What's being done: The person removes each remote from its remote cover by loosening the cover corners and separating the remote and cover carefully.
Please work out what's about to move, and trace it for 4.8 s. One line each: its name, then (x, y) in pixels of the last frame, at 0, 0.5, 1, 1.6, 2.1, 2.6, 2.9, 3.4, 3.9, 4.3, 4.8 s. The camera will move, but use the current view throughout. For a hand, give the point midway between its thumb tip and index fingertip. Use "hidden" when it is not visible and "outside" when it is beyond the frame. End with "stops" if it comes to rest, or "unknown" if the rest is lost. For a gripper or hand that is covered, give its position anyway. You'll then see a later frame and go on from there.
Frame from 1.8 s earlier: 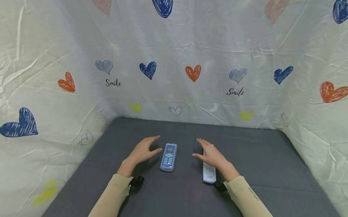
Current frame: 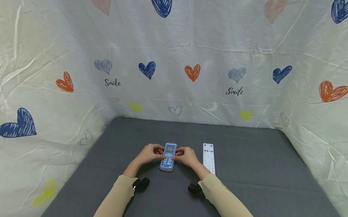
small blue and white remote: (169, 157) (168, 155) (169, 149) (169, 144) (170, 141) (171, 140) (170, 141) (171, 141) (170, 143) (170, 145) (171, 148)
translucent silicone remote cover: (168, 158) (168, 156) (169, 149) (169, 144) (170, 142) (171, 140) (170, 141) (171, 141) (170, 143) (170, 145) (171, 148)
left hand: (157, 151) (156, 150) (156, 144) (156, 141) (156, 139) (156, 138) (155, 139) (155, 140) (155, 140) (155, 140) (156, 144)
right hand: (164, 152) (164, 151) (165, 145) (165, 140) (167, 140) (166, 140) (168, 140) (168, 137) (167, 139) (167, 141) (167, 145)

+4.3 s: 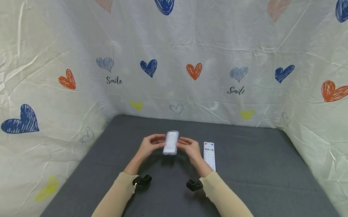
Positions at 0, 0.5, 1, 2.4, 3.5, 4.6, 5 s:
small blue and white remote: (171, 143) (172, 146) (172, 149) stops
translucent silicone remote cover: (171, 143) (172, 146) (172, 149) (170, 154) stops
left hand: (156, 138) (157, 142) (157, 145) (157, 149) (157, 143) (160, 141) (161, 137)
right hand: (168, 139) (168, 143) (167, 146) (166, 150) stops

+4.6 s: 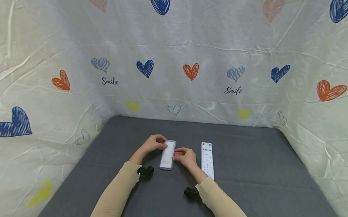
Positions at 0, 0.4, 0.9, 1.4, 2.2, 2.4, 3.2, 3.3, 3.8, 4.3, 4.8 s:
right hand: (163, 152) (164, 151) (164, 148) (164, 146) (164, 139) (164, 137) (162, 138) stops

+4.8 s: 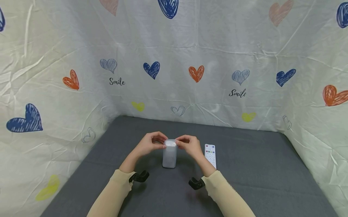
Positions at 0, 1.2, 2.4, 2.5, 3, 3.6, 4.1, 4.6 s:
right hand: (166, 139) (164, 140) (165, 140) (165, 140) (165, 142) (165, 144) stops

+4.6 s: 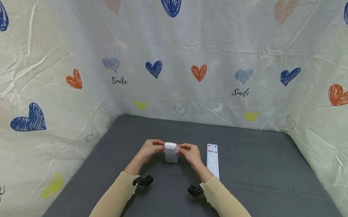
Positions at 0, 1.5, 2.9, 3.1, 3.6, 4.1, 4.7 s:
left hand: (156, 145) (156, 149) stops

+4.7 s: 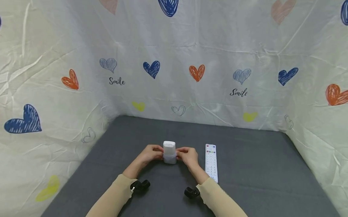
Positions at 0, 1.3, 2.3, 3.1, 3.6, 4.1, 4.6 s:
right hand: (165, 149) (169, 143) (164, 144) (164, 143) (167, 139) stops

